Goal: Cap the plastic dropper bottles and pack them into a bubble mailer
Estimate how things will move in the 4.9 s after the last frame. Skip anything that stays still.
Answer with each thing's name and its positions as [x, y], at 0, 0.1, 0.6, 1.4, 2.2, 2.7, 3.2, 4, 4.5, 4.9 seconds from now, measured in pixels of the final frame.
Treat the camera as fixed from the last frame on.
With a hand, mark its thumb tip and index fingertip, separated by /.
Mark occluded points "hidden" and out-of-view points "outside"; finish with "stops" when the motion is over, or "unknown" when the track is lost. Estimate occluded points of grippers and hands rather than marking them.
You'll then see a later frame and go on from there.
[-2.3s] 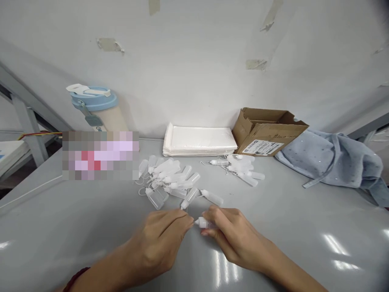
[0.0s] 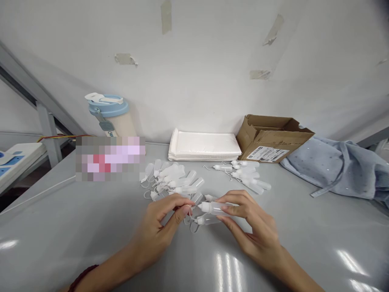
translucent plastic dropper bottle: [214, 208] [214, 208] [210, 210] [211, 211] [210, 213] [211, 210] [210, 215] [205, 210] stops
translucent plastic dropper bottle: [224, 167] [224, 167] [224, 167] [224, 167] [224, 167] [224, 167] [224, 167] [224, 167] [223, 171] [226, 180]
left hand: [187, 207]/[196, 209] [187, 207]/[196, 209] [186, 205]/[194, 214] [186, 205]/[196, 207] [188, 209]/[199, 212] [189, 208]/[191, 216] [190, 216]/[196, 225] [189, 213]/[189, 219] [191, 211]/[182, 225] [192, 212]/[185, 226]
right hand: [227, 214]/[223, 216] [226, 215]/[222, 216] [223, 218]/[217, 218] [222, 222]/[220, 220] [222, 222]/[216, 224] [222, 216]/[218, 219] [226, 218]/[215, 224] [222, 193]/[220, 179] [221, 182]/[222, 178] [225, 179]/[219, 178]

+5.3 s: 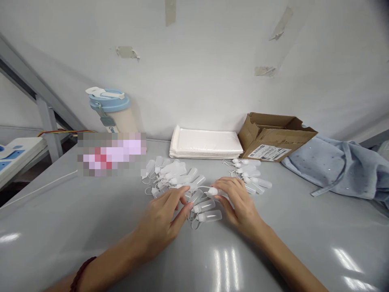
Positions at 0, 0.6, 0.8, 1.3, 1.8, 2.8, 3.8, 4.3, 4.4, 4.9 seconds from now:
translucent plastic dropper bottle: [219, 193] [216, 199] [212, 205] [211, 206] [208, 209] [209, 212] [208, 212] [206, 197] stops
left hand: [188, 204]/[191, 190] [190, 208]/[195, 210] [193, 209]/[194, 213] [193, 209]/[196, 213] [192, 211]/[193, 218] [191, 211]/[197, 219] [190, 212]/[196, 218] unknown
right hand: [218, 193]/[212, 188] [218, 203]/[209, 197] [215, 208]/[206, 201] [216, 208]/[205, 204] [214, 214]/[200, 210] [210, 219]/[200, 211] [211, 216]/[202, 210] [232, 188]/[231, 180] [242, 182]/[240, 180] [239, 187]/[235, 183]

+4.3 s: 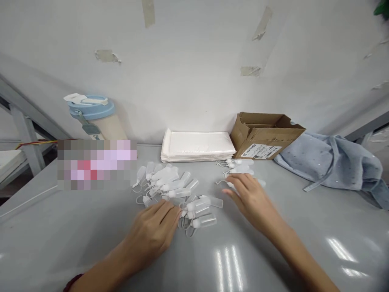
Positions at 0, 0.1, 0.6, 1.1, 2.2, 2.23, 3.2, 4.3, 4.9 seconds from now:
translucent plastic dropper bottle: [237, 186] [237, 185] [233, 184] [209, 210] [205, 217] [205, 217] [204, 222] [204, 223] [202, 211]
right hand: [225, 191]/[225, 182] [236, 183]/[234, 181] [233, 188]/[228, 185] [213, 213]/[201, 208] [212, 221]/[198, 216] [212, 221]/[198, 216] [210, 223]/[195, 218] [216, 224]/[198, 221] [215, 211]/[204, 200]

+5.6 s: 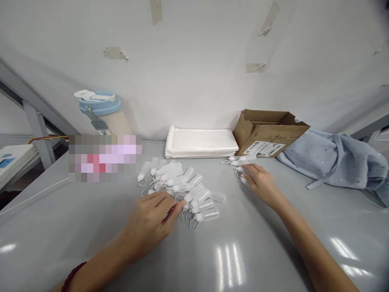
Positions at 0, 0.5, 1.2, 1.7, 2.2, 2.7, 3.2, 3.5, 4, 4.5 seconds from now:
translucent plastic dropper bottle: [245, 173] [240, 177] [213, 213] [211, 216] [212, 218] [211, 220] [208, 218] [208, 217] [206, 225] [208, 219]
left hand: [180, 202]/[172, 215] [182, 204]/[179, 213] [189, 212]/[198, 210] [192, 217]/[200, 218] [192, 220]/[201, 217] [192, 223]/[200, 221] [192, 219]/[198, 215] [190, 218]/[197, 217] [190, 225]/[198, 226] [190, 220]/[196, 223]
right hand: [245, 173]/[239, 168] [236, 179]/[229, 168] [211, 221]/[200, 206] [211, 224]/[200, 210] [212, 225]/[200, 211] [211, 227]/[200, 213] [209, 224]/[200, 212] [210, 223]/[200, 211] [208, 226]/[198, 217] [210, 222]/[199, 212]

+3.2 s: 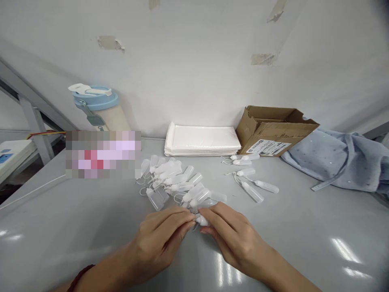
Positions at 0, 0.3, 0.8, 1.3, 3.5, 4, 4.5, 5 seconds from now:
left hand: [189, 222]/[196, 218] [188, 221]/[195, 220] [188, 227]/[196, 228] [187, 222]/[193, 226] [175, 203]/[178, 206] stops

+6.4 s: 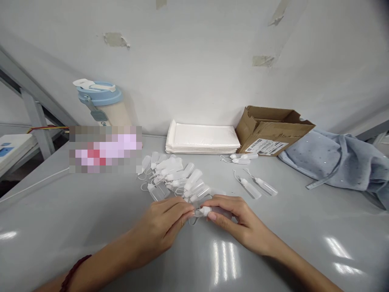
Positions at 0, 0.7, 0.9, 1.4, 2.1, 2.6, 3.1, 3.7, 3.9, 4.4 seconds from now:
translucent plastic dropper bottle: [212, 213] [214, 219] [212, 219] [211, 219] [212, 219] [203, 202] [203, 202] hidden hidden hidden
translucent plastic dropper bottle: [267, 187] [267, 187] [267, 187] [267, 187] [267, 187] [266, 183] [247, 177] [221, 211] [220, 209] [214, 214]
left hand: [189, 213]/[197, 216] [189, 218]/[196, 224] [188, 220]/[194, 228] [189, 219]/[196, 224] [189, 217]/[197, 222] [170, 183]/[171, 183] [173, 190]/[178, 183] [186, 201]/[190, 204] [184, 201]/[193, 201] [189, 209]/[195, 206]
right hand: [209, 214]/[197, 209] [209, 222]/[197, 218] [207, 224]/[196, 221] [206, 224]/[192, 220] [206, 224]/[192, 217] [260, 182]/[263, 183] [245, 181]/[246, 186] [217, 215]/[206, 206] [217, 215]/[206, 206] [213, 220]/[200, 209]

